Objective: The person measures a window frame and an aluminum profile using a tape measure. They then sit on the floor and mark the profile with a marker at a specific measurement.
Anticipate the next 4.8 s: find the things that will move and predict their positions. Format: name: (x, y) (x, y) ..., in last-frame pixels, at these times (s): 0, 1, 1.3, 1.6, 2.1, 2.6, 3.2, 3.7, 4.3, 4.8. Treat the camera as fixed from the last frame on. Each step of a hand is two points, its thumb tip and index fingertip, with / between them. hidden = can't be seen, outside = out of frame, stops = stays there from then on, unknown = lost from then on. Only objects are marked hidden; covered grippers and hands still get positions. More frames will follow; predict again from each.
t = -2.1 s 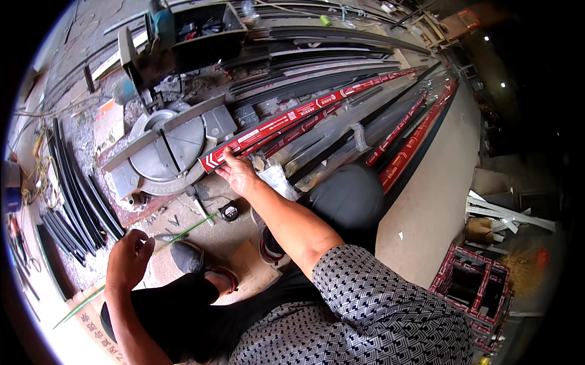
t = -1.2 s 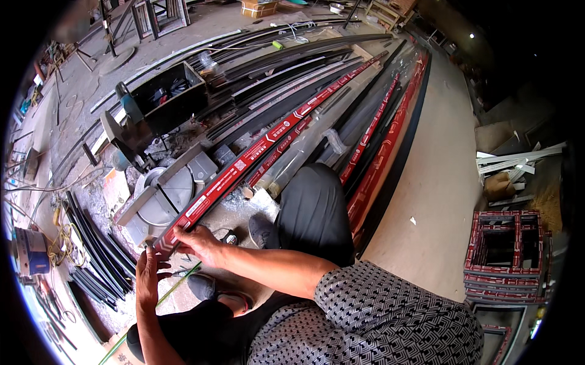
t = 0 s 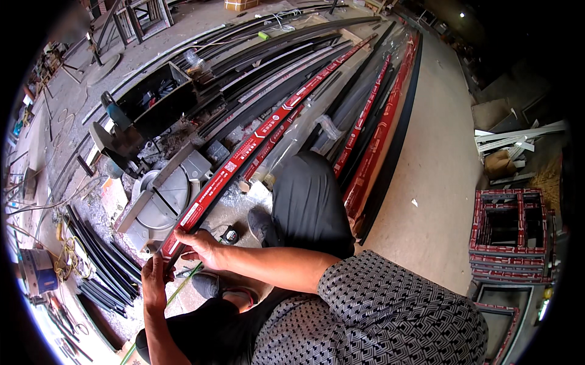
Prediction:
long aluminum profile with red film: (251, 146) (258, 140) (263, 139) (258, 139) (258, 140) (256, 144) (225, 179) (214, 183) stops
right hand: (175, 230)/(174, 238) (221, 161)/(244, 167) (224, 160)/(238, 165) (223, 159)/(230, 163) (228, 154)/(228, 161) (229, 153)/(232, 158) (234, 151)/(229, 157) (252, 123)/(247, 125) (258, 119)/(250, 124) (260, 117)/(247, 126)

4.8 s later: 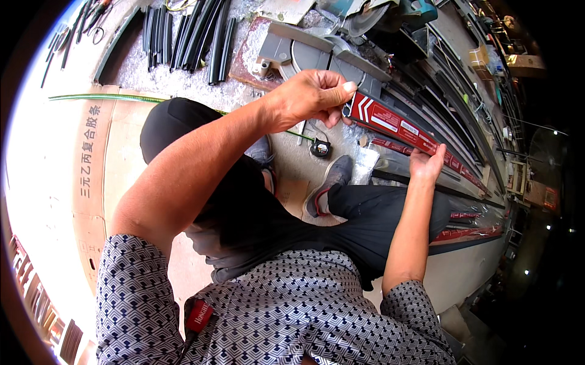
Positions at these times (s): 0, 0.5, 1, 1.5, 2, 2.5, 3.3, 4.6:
long aluminum profile with red film: (409, 131) (409, 130) (409, 129) (408, 129) (409, 129) (411, 131) (406, 125) (337, 82)
left hand: (355, 86)/(347, 107) (359, 87)/(351, 107) (359, 88)/(360, 106) (358, 87)/(361, 104) (358, 88)/(360, 104) (355, 81)/(351, 105) (365, 95)/(351, 98) (266, 55)/(272, 60)
right hand: (446, 146)/(434, 135) (446, 146)/(434, 134) (445, 146)/(435, 134) (444, 146)/(433, 134) (444, 145)/(433, 135) (446, 146)/(435, 135) (438, 137)/(426, 127) (325, 71)/(312, 68)

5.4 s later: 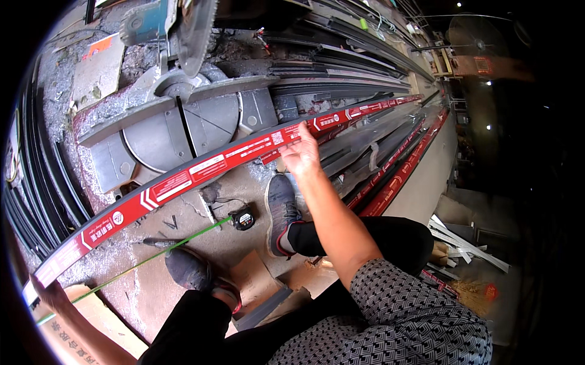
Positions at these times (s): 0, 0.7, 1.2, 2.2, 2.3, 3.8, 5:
long aluminum profile with red film: (251, 148) (232, 153) (124, 203) (230, 152) (231, 152) (86, 207) (142, 161)
left hand: (32, 276)/(32, 267) (60, 242)/(63, 229) (62, 231)/(71, 228) (58, 251)/(61, 236) (60, 249)/(63, 234) (36, 252)/(41, 246) (42, 236)/(45, 233)
right hand: (304, 119)/(295, 120) (250, 133)/(247, 137) (254, 134)/(245, 135) (209, 151)/(208, 152) (208, 151)/(207, 153) (207, 136)/(199, 138) (227, 208)/(229, 207)

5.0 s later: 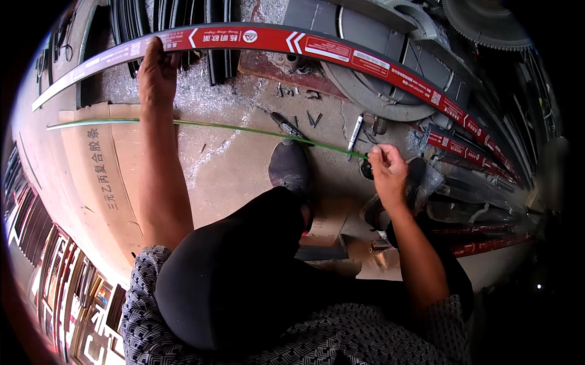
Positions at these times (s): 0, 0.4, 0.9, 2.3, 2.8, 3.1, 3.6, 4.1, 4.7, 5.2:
long aluminum profile with red film: (324, 48) (305, 52) (243, 44) (256, 40) (254, 41) (264, 40) (316, 47) (331, 50) (332, 51) (306, 48)
tape measure with green blade: (368, 168) (367, 167) (382, 169) (443, 116) (441, 109) (439, 105) (432, 104) (425, 96) (415, 93) (417, 98)
left hand: (152, 43)/(158, 42) (157, 52)/(164, 57) (160, 51)/(180, 52) (249, 60)/(247, 47) (245, 56)/(246, 44) (239, 57)/(247, 36) (240, 55)/(247, 28) (243, 60)/(245, 32) (244, 59)/(248, 29) (245, 58)/(252, 31)
right hand: (374, 149)/(374, 150) (357, 175)/(369, 150) (376, 178)/(376, 152) (439, 123)/(430, 100) (436, 114)/(426, 92) (432, 107)/(423, 88) (426, 108)/(421, 90) (421, 95)/(422, 86) (414, 90)/(422, 79) (411, 93)/(422, 78)

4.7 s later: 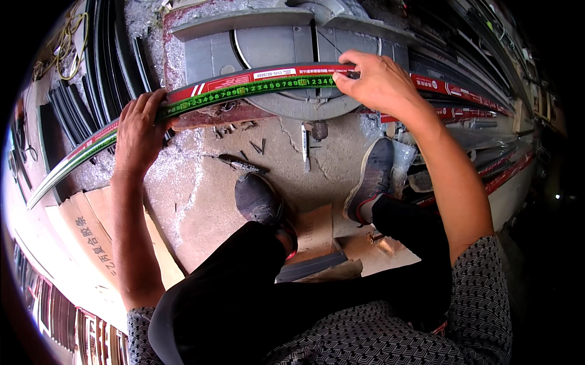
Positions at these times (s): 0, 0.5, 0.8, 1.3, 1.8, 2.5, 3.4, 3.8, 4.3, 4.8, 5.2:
long aluminum profile with red film: (242, 78) (219, 84) (200, 92) (202, 90) (225, 85) (248, 79) (257, 77) (260, 78) (276, 72) (286, 72) (296, 70)
tape measure with green blade: (348, 78) (349, 81) (353, 78) (353, 77) (346, 80) (346, 79) (348, 78) (341, 78) stops
left hand: (171, 118)/(164, 89) (173, 116)/(167, 90) (180, 114)/(169, 94) (179, 112)/(169, 94) (168, 115)/(164, 87) (171, 115)/(163, 87) (169, 115)/(161, 87) (170, 117)/(160, 86) (256, 103)/(261, 62) (299, 109)/(307, 73) (307, 111)/(320, 77)
right hand: (341, 77)/(347, 61) (339, 81)/(348, 59) (343, 79)/(349, 57) (344, 78)/(349, 55) (334, 80)/(346, 58) (338, 82)/(351, 66) (343, 79)/(356, 69) (339, 80)/(349, 61) (339, 77)/(347, 65) stops

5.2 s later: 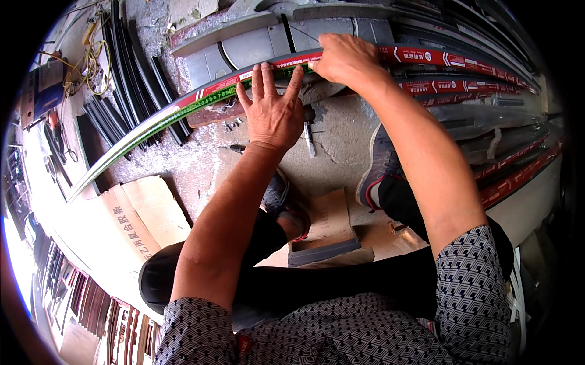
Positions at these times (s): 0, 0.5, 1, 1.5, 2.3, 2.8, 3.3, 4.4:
tape measure with green blade: (322, 62) (324, 62) (327, 59) (326, 60) (326, 60) (348, 61) stops
white marker pen: (310, 141) (310, 141) (310, 141) (310, 141) (310, 141) (310, 141) hidden (336, 89)
left hand: (296, 99)/(300, 66) (301, 100)/(303, 67) (299, 99)/(301, 64) (302, 98)/(303, 63) (306, 99)/(308, 63) (307, 98)/(308, 62) (308, 98)/(309, 62) (313, 98)/(309, 62)
right hand: (329, 59)/(330, 51) (316, 65)/(330, 46) (319, 63)/(329, 46) (318, 62)/(329, 48) (319, 60)/(330, 45) (346, 98)/(352, 100) (305, 130)/(314, 123) (324, 92)/(329, 91)

